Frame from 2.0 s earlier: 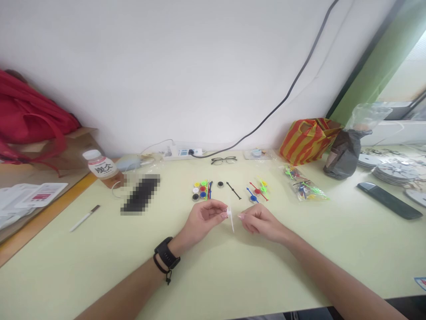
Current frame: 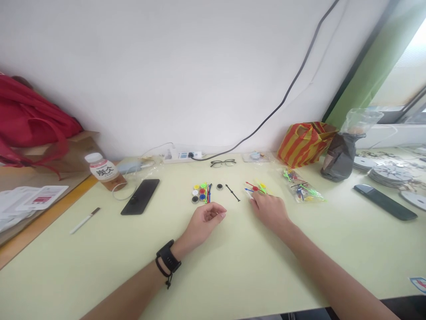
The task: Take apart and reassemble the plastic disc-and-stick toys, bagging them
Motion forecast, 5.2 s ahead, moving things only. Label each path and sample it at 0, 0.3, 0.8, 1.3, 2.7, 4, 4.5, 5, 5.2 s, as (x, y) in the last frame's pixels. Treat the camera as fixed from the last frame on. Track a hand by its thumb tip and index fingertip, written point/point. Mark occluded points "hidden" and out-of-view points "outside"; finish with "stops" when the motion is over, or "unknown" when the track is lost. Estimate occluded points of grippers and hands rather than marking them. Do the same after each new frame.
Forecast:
black arrow stick: (232, 193) (232, 193) (230, 195) (225, 205) (209, 193) stops
left hand: (227, 214)/(225, 215) (228, 214)/(226, 215) (227, 217)/(227, 217) (224, 218)/(227, 211) (205, 199)/(210, 199) stops
right hand: (254, 200)/(256, 202) (245, 205)/(245, 204) (241, 210)/(231, 206) (238, 216)/(228, 216) (240, 210)/(236, 208) (238, 214)/(236, 218) stops

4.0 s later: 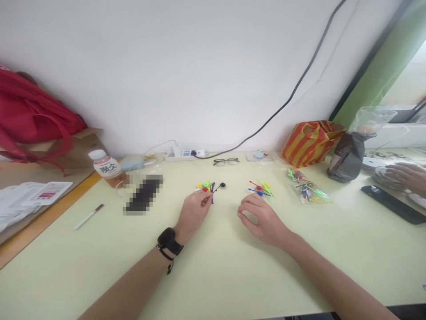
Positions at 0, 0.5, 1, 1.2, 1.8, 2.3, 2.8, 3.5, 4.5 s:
black arrow stick: (213, 193) (212, 195) (213, 193) (213, 194) (213, 192) (213, 191) (217, 195) (227, 202) (232, 209)
black plastic disc: (223, 185) (223, 185) (223, 185) (223, 185) (223, 185) (223, 185) (227, 194) (230, 211) (230, 211)
left hand: (210, 199)/(215, 199) (210, 197)/(216, 198) (210, 198)/(214, 199) (211, 198)/(214, 199) (207, 196)/(214, 195) (210, 195)/(213, 195) (210, 196)/(213, 197) (217, 201)/(219, 201) (224, 216)/(231, 210)
right hand: (243, 214)/(240, 218) (242, 215)/(241, 219) (242, 216)/(241, 219) (243, 216)/(241, 219) (243, 216)/(241, 219) (242, 216)/(241, 220) (243, 215)/(241, 218) (239, 217)/(235, 203) (239, 206)/(240, 209)

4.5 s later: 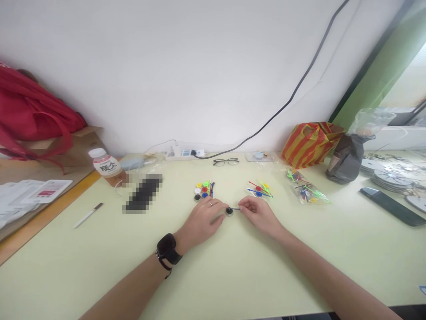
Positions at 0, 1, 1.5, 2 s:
left hand: (223, 215)/(230, 210) (227, 219)/(232, 217) (229, 225)/(232, 220) (219, 204)/(225, 202)
right hand: (238, 206)/(239, 209) (240, 212)/(238, 211) (239, 213)/(237, 212) (241, 207)/(240, 194)

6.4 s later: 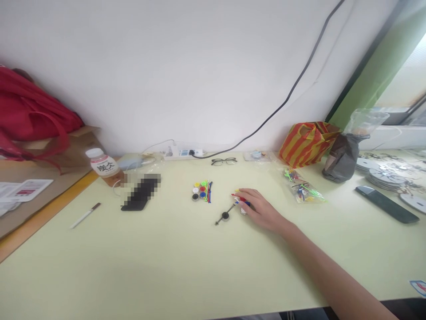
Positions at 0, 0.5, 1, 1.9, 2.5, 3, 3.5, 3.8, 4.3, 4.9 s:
white disc-and-arrow toy: (244, 211) (239, 224) (235, 233) stops
blue disc-and-arrow toy: (245, 204) (233, 218) (233, 223) stops
red disc-and-arrow toy: (242, 199) (233, 209) (229, 216) stops
yellow disc-and-arrow toy: (240, 194) (235, 201) (229, 209) stops
small clear plastic bag: hidden hidden hidden (263, 163) (223, 174) (219, 180) (216, 174) (219, 151) (217, 159) (221, 163)
right hand: (241, 204)/(233, 195) (233, 213)/(223, 206) (243, 198)/(235, 194) (260, 163)/(258, 161) (229, 190)/(234, 193) (225, 197)/(230, 195) (229, 172)/(228, 163) (228, 145)/(231, 144) (234, 157)/(226, 159) (240, 145)/(220, 157)

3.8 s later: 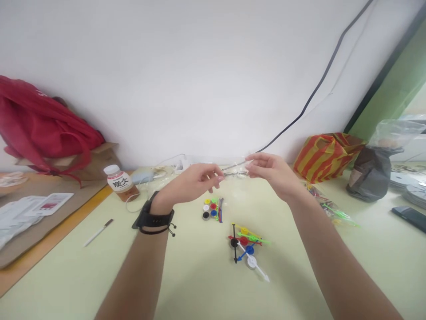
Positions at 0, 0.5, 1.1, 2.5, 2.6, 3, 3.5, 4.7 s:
yellow disc-and-arrow toy: (244, 231) (244, 231) (244, 231) (244, 231) (244, 231) (244, 231) (244, 230) (246, 184)
small clear plastic bag: (234, 171) (230, 177) (235, 182) (240, 192) (242, 192) (237, 191) (226, 187) (237, 191)
left hand: (224, 179)/(225, 180) (221, 181)/(222, 181) (223, 172)/(220, 150) (245, 204)/(254, 180) (247, 205)/(254, 182) (241, 201)/(244, 181) (224, 200)/(223, 178) (237, 209)/(240, 189)
right hand: (244, 165)/(246, 162) (250, 178)/(241, 178) (256, 164)/(234, 175) (244, 169)/(234, 187) (244, 169)/(235, 185) (243, 171)/(230, 186) (252, 237)/(257, 233) (257, 181)/(254, 185)

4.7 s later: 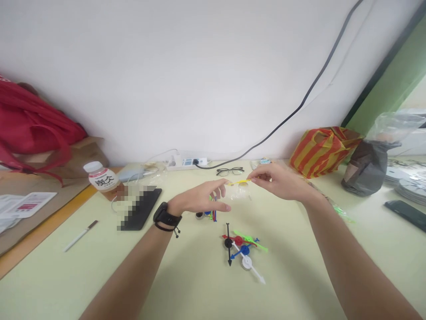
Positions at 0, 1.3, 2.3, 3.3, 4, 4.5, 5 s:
black arrow stick: (229, 244) (228, 243) (254, 167) hidden (218, 183) (216, 182) (217, 186)
black plastic disc: (228, 243) (228, 243) (257, 166) hidden (218, 184) (215, 183) (216, 187)
red disc-and-arrow toy: (239, 241) (239, 241) (239, 241) (239, 241) (239, 241) (239, 238) (245, 221)
green disc-and-arrow toy: (249, 239) (249, 239) (249, 239) (249, 239) (249, 239) (249, 239) (253, 229)
yellow disc-and-arrow toy: (242, 182) (212, 198) (209, 198) hidden (218, 188) (217, 183) (217, 191)
small clear plastic bag: (232, 190) (226, 187) (224, 185) hidden (223, 174) (225, 170) (225, 175)
left hand: (231, 210)/(235, 188) (222, 189)/(231, 182) (217, 187)/(227, 179) unknown
right hand: (253, 180)/(250, 183) (238, 230)/(225, 234) (271, 165)/(269, 164) (240, 190)/(236, 186) (257, 162)/(255, 169) (234, 239)/(239, 233) (247, 221)/(246, 222)

